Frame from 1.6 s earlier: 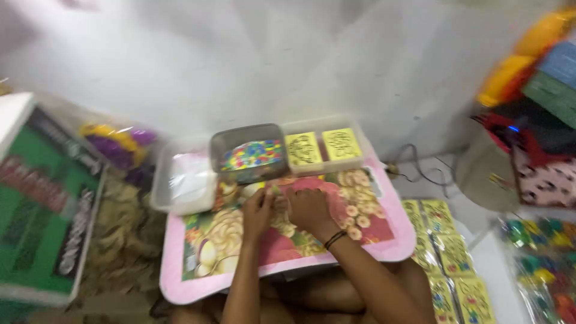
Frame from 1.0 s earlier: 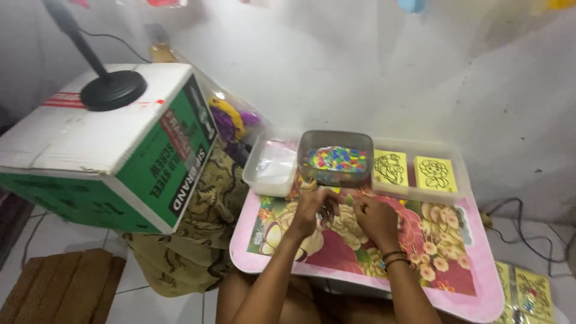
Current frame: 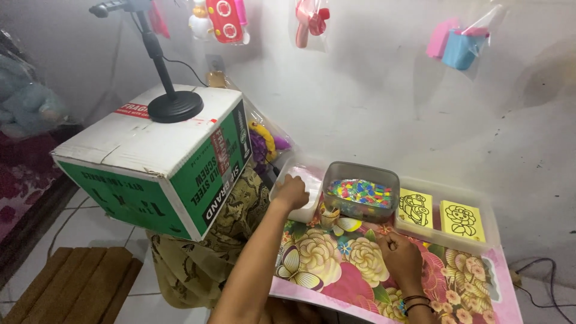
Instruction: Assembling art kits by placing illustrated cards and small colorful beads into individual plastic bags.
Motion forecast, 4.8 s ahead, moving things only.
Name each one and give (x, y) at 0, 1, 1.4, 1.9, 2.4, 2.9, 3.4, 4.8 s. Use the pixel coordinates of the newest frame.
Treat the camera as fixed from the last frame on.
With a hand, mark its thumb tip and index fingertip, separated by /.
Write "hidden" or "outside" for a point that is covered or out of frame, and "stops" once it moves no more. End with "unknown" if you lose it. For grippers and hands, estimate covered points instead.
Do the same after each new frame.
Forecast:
clear plastic bag: (304, 184) (404, 238) (397, 250) (399, 240) (399, 244) (402, 243) (398, 245) (383, 224)
left hand: (306, 193)/(297, 186) (364, 228)/(389, 235) (367, 243)/(386, 251) (394, 235)/(382, 216) (385, 240)/(371, 252) (388, 243)/(380, 255) (384, 242)/(379, 253) (363, 225)/(369, 233)
right hand: (382, 239)/(387, 251) (453, 244)/(410, 235) (419, 247)/(411, 227) (426, 243)/(441, 237) (428, 242)/(428, 243) (423, 235)/(412, 236) (427, 237)/(406, 248) (486, 226)/(488, 220)

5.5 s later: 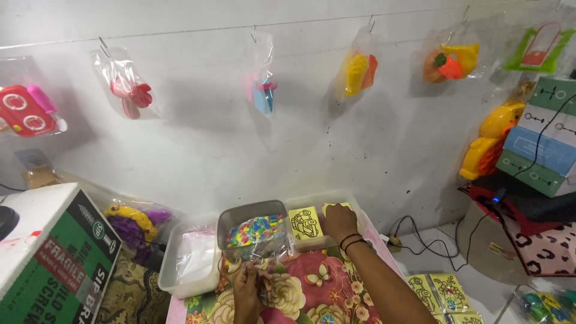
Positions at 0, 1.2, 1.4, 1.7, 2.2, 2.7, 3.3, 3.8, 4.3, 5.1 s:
clear plastic bag: (268, 250) (276, 252) (279, 254) (282, 262) (282, 264) (291, 266) (290, 265) (290, 266) stops
yellow card with flower drawing: (340, 212) (319, 250) (327, 241) (326, 243) (319, 254) (306, 261) (296, 262) (282, 267) (279, 267) (284, 272)
left hand: (249, 264)/(261, 261) (254, 264)/(265, 267) (254, 263)/(266, 265) (260, 264)/(268, 266) (266, 267)/(273, 264) (282, 274)/(282, 267) (279, 275)/(276, 263) (281, 275)/(276, 265) (278, 275)/(273, 262) (275, 272)/(277, 268)
right hand: (323, 217)/(334, 220) (324, 249)/(334, 230) (334, 242)/(343, 232) (336, 244)/(345, 233) (330, 246)/(334, 236) (316, 256)/(324, 238) (316, 260)/(317, 245) (313, 267)/(308, 255) (321, 255)/(318, 252) (314, 262)/(305, 254)

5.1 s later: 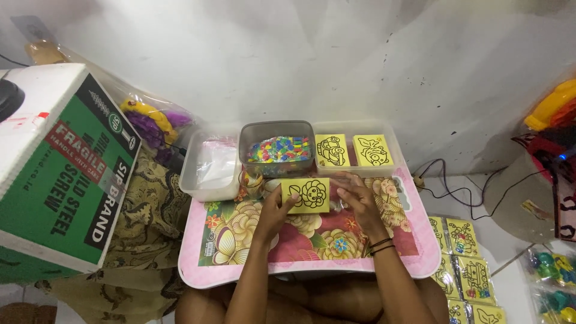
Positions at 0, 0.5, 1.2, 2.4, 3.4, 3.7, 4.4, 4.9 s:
small packet of colorful beads: hidden hidden hidden (278, 150) (360, 157) (357, 188) (318, 191) (315, 207)
left hand: (296, 194)/(298, 190) (288, 192)/(296, 196) (287, 192)/(295, 195) (293, 190)/(298, 195) (289, 190)/(293, 193) (290, 190)/(293, 196) (290, 190)/(293, 201) (294, 193)/(297, 200)
right hand: (339, 191)/(330, 182) (349, 180)/(335, 175) (350, 184)/(345, 191) (292, 157)/(286, 156) (372, 152)/(376, 146) (371, 187)/(373, 182) (332, 192)/(335, 187) (322, 201)/(324, 185)

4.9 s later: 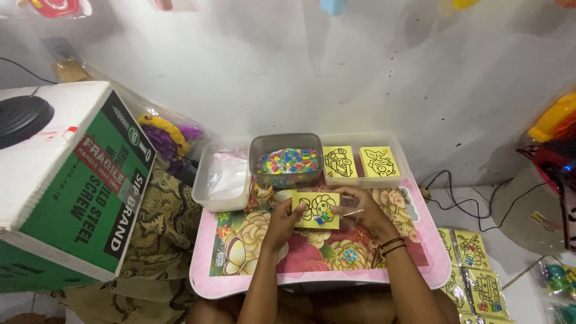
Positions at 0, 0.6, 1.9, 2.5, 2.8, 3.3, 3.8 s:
yellow card with flower drawing: (316, 210) (317, 213) (320, 216) (319, 220) (320, 220) (321, 219) (318, 212)
small packet of colorful beads: (324, 217) (320, 201) (311, 202) (311, 205) (312, 205) (308, 205) (303, 201)
left hand: (304, 203)/(306, 210) (312, 207)/(310, 213) (311, 212)/(313, 216) (312, 212)/(314, 215) (312, 212)/(313, 219) (313, 213)/(311, 223) (306, 206)/(308, 216)
right hand: (332, 211)/(333, 195) (330, 198)/(336, 209) (326, 208)/(329, 204) (327, 205)/(326, 205) (326, 206)/(327, 206) (327, 208)/(329, 209) (343, 190)/(340, 196)

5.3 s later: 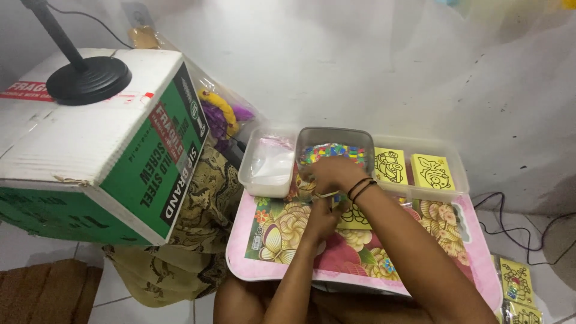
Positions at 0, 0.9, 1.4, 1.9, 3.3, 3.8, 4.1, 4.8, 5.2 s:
thin small stick: hidden hidden hidden (383, 165) hidden hidden hidden hidden (399, 209)
left hand: (350, 203)/(349, 201) (349, 200)/(338, 210) (345, 200)/(338, 210) (343, 202)/(342, 210) (338, 201)/(342, 207) (336, 201)/(340, 208) stops
right hand: (322, 189)/(315, 182) (312, 189)/(310, 187) (313, 187)/(309, 187) (379, 164)/(379, 164) (403, 209)/(403, 211) (404, 211)/(404, 209) (401, 217)/(398, 212) (405, 218)/(396, 209) (398, 215)/(398, 212)

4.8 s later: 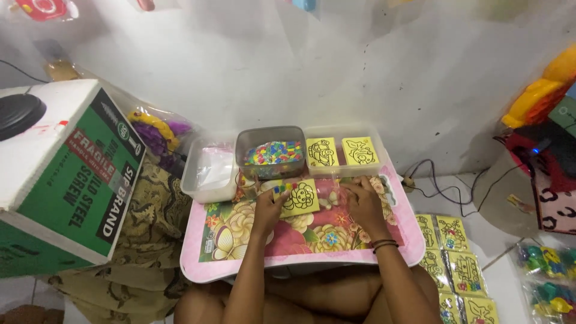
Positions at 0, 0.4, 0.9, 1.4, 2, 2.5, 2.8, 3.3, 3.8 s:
thin small stick: hidden (341, 188) (340, 187) (339, 190) (339, 195) (339, 197) (322, 194) hidden hidden
left hand: (285, 192)/(289, 200) (286, 194)/(288, 201) (285, 191)/(288, 197) (283, 191)/(288, 191) (290, 194)/(292, 198) (289, 193)/(293, 193) (289, 193)/(294, 192) (293, 195)/(294, 197) (296, 202)/(293, 195)
right hand: (347, 194)/(339, 189) (342, 193)/(341, 191) (343, 192)/(346, 191) (342, 195)/(343, 195) (345, 198)/(342, 193) (349, 198)/(360, 186) (325, 197)/(338, 176) (316, 194)/(324, 170) (314, 195)/(323, 170)

